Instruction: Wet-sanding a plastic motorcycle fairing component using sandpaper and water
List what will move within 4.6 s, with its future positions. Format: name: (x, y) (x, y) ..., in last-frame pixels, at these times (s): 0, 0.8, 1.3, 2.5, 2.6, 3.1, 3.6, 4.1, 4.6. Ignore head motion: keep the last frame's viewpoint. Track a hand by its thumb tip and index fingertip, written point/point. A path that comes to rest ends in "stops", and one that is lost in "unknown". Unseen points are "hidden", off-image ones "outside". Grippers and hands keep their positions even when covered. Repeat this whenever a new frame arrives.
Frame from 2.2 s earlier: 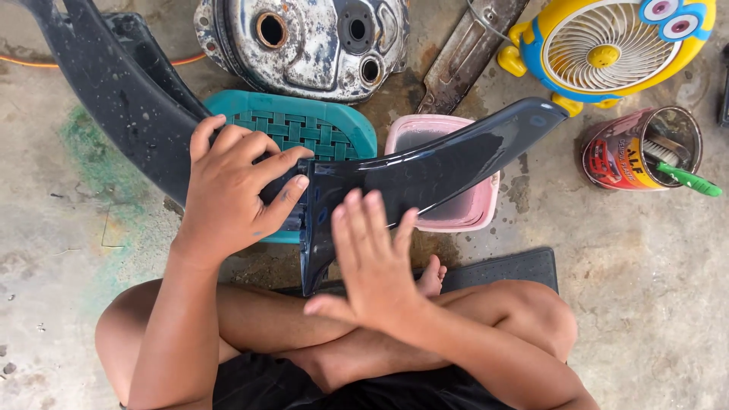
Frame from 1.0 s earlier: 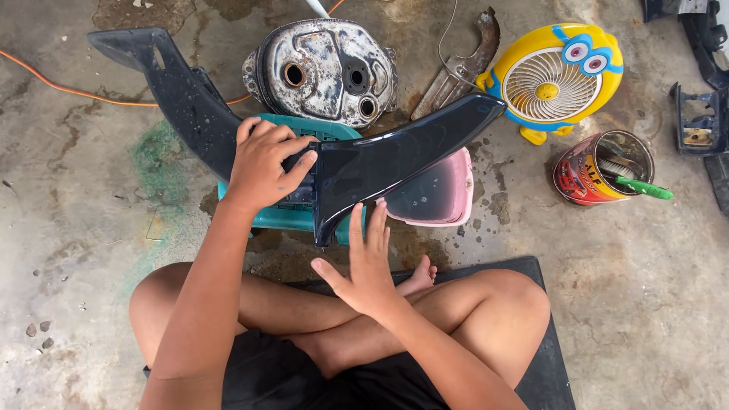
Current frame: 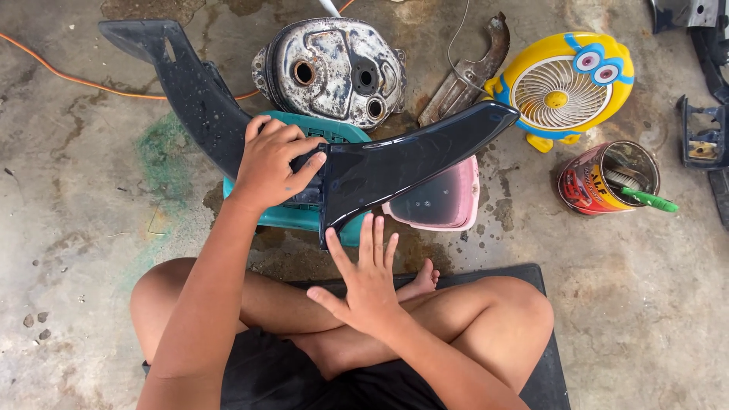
right hand: (309, 292)/(328, 229) (297, 235)/(332, 173) (296, 205)/(333, 151) (420, 160)/(437, 112) (481, 130)/(504, 95) (504, 139)/(464, 121) (430, 201)/(381, 197) (516, 176)/(474, 163) (468, 181)/(414, 176)

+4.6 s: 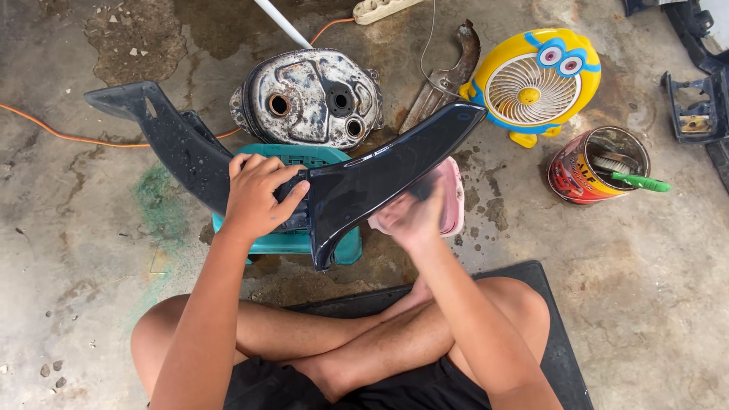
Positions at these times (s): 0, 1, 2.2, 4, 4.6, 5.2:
black plastic motorcycle fender: (311, 198) (313, 200) (304, 200) (197, 8) (258, 185) (247, 179)
left hand: (306, 181)/(300, 171) (309, 185)/(303, 175) (190, 195)/(156, 170) (230, 113)/outside (303, 201)/(309, 126) (302, 187)/(295, 123)
right hand: (447, 188)/(394, 189) (431, 177)/(454, 164) (319, 234)/(330, 184) (354, 229)/(351, 198) (402, 227)/(409, 215) (404, 217)/(420, 204)

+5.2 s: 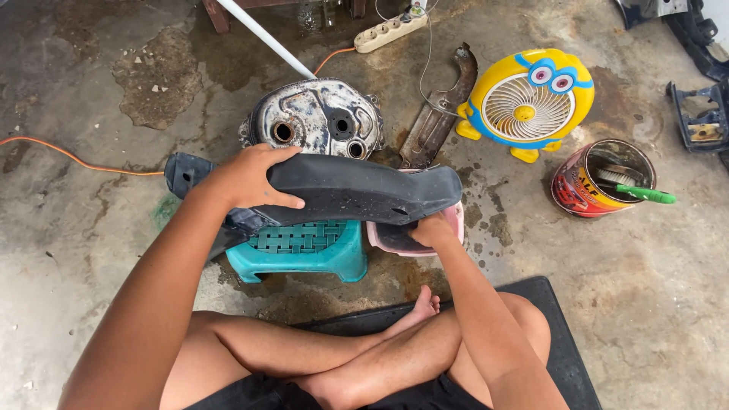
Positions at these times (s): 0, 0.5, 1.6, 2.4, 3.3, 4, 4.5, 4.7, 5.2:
black plastic motorcycle fender: (251, 199) (258, 193) (290, 161) (307, 182) (265, 195) (296, 144) (306, 139) (316, 147) (329, 150)
left hand: (301, 206)/(295, 146) (313, 177)/(296, 133) (357, 122)/(331, 92) (376, 124)/(346, 118) (348, 139)/(303, 129) (327, 252)/(302, 220) (319, 180)/(278, 148) (327, 190)/(285, 155) (340, 196)/(313, 175)
right hand: (407, 232)/(423, 219) (408, 224)/(424, 225) (407, 203)/(404, 221) (388, 148)/(376, 133) (340, 230)/(365, 148) (370, 190)/(404, 138) (434, 167)/(414, 146) (439, 170)/(423, 176) (440, 172)/(412, 174)

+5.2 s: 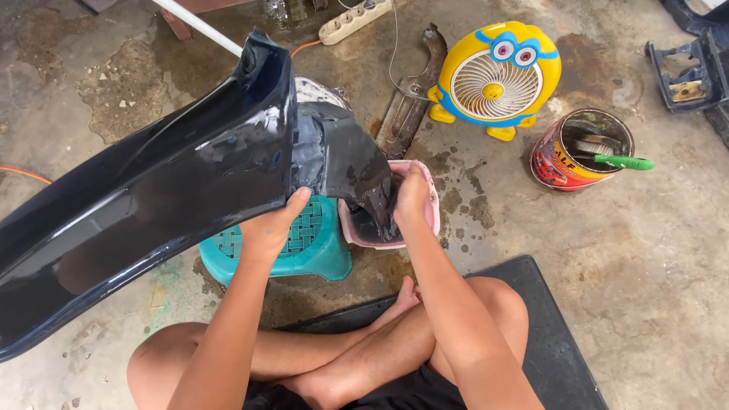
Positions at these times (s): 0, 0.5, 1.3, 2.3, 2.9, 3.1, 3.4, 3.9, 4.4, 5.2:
black plastic motorcycle fender: (292, 150) (297, 152) (309, 154) (310, 158) (313, 163) (313, 163) (313, 162) (311, 160) (308, 155) (300, 158)
left hand: (309, 196)/(278, 178) (314, 193)/(280, 171) (322, 197)/(288, 183) (324, 195)/(298, 192) (324, 201)/(301, 182) (323, 201)/(300, 184) (322, 203)/(300, 183) (323, 200)/(297, 180) (320, 200)/(292, 180) (317, 197)/(285, 177)
right hand: (409, 161)/(382, 166) (345, 117)/(340, 103) (395, 171)/(386, 175) (400, 156)/(378, 158) (343, 128)/(328, 110) (348, 139)/(335, 115) (367, 143)/(352, 128) (397, 153)/(372, 152) (410, 180)/(385, 190) (410, 187)/(390, 190)

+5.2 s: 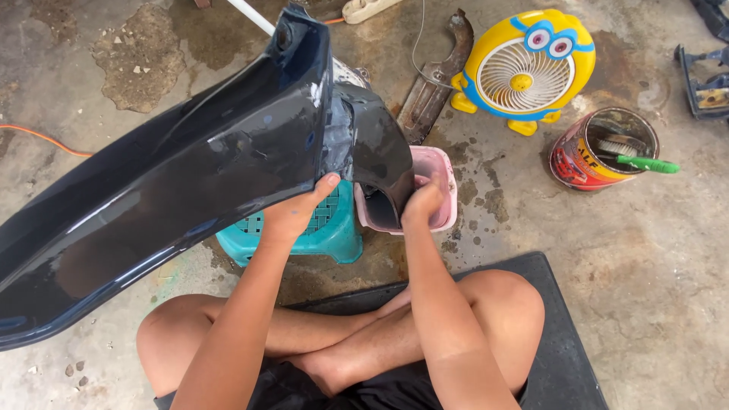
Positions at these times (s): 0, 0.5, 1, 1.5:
black plastic motorcycle fender: (323, 134) (320, 115) (312, 101) (319, 115)
left hand: (337, 176)/(306, 153) (336, 155)/(293, 126) (327, 135)/(286, 104) (330, 150)/(298, 122)
right hand: (430, 173)/(409, 175) (428, 165)/(404, 168) (436, 166)/(413, 179) (424, 157)/(405, 171)

